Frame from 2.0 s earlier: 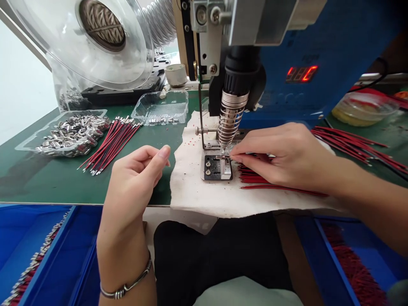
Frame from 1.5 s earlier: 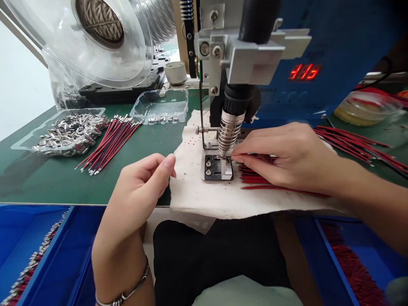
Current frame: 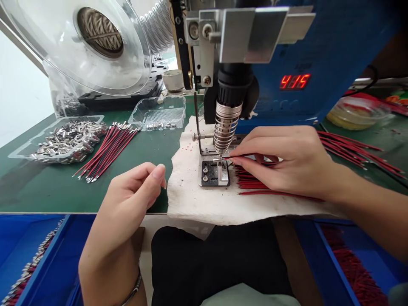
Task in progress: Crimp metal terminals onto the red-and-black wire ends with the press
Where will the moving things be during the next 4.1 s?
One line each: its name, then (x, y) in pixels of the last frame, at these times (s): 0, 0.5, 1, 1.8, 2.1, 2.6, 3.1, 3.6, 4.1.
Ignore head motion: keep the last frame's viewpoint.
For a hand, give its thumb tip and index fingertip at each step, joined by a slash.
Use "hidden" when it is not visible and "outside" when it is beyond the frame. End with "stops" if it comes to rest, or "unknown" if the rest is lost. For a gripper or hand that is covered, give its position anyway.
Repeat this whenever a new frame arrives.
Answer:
red-and-black wire with metal barrel plug: (228, 158) (228, 156) (228, 155) (228, 160) (228, 160) (227, 159) (231, 169) (254, 208) (240, 193)
left hand: (170, 172)/(154, 199) (171, 171)/(154, 198) (172, 171)/(151, 200) (171, 171)/(152, 200) (170, 172)/(150, 201) (169, 171)/(152, 201) (167, 175)/(179, 196) (264, 201)/(269, 226) (258, 201)/(264, 210)
right hand: (233, 155)/(230, 167) (233, 154)/(230, 163) (233, 153)/(228, 163) (234, 155)/(230, 167) (233, 155)/(230, 168) (233, 156)/(230, 165) (233, 166)/(243, 176) (253, 206)/(263, 226) (256, 194)/(249, 204)

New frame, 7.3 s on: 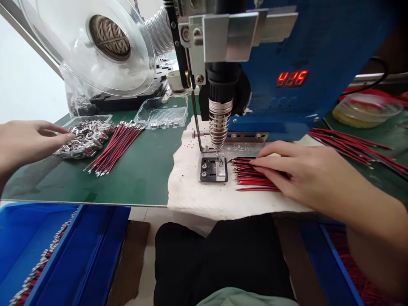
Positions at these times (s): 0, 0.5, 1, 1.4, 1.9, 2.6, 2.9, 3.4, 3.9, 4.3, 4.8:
red-and-black wire: hidden hidden (251, 165) (253, 156) (247, 150) (242, 155) (241, 153) (240, 156) (239, 157) (232, 157) (238, 155)
small metal barrel terminal: hidden hidden hidden (176, 123) (176, 142) (180, 157) (196, 167) (205, 167) (210, 153) (211, 156) (214, 157)

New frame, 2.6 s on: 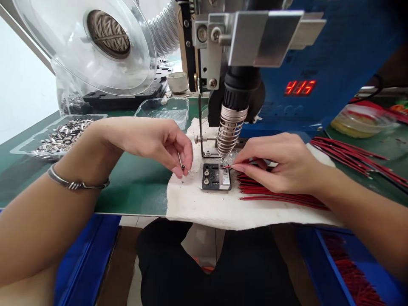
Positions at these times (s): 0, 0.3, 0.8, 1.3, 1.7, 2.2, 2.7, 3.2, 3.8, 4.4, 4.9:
red-and-black wire: (247, 162) (247, 161) (245, 163) (244, 164) (237, 165) (243, 162) stops
small metal barrel terminal: (181, 162) (199, 174) (209, 174) (216, 160) (216, 163) stops
left hand: (192, 179)/(184, 173) (206, 190)/(199, 184) (215, 189)/(205, 187) (236, 173)/(199, 191) (229, 176)/(200, 182) (232, 176)/(200, 178) (231, 172)/(198, 177) (233, 172)/(198, 180) (233, 174)/(201, 173) (232, 173)/(204, 171) (227, 173)/(203, 172)
right hand: (234, 162)/(236, 176) (235, 162)/(235, 174) (233, 164)/(233, 174) (232, 165)/(228, 174) (236, 160)/(232, 173) (232, 166)/(230, 173) (233, 162)/(230, 171) (228, 163)/(228, 172) stops

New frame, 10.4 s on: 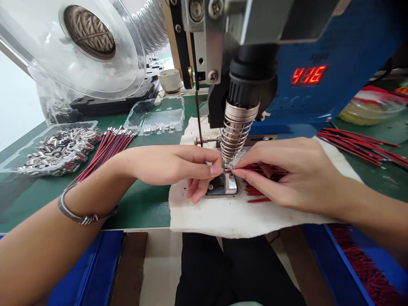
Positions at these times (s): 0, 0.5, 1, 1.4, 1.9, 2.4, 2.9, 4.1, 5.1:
left hand: (233, 182)/(204, 191) (237, 187)/(192, 193) (219, 162)/(190, 155) (224, 168)/(187, 151) (226, 168)/(190, 151) (229, 171)/(189, 153) (218, 162)/(190, 157) (221, 166)/(189, 156) (217, 162)/(190, 154)
right hand: (235, 167)/(232, 179) (237, 166)/(235, 176) (240, 163)/(233, 177) (243, 163)/(236, 177) (242, 164)/(235, 177) (242, 165)/(236, 177) stops

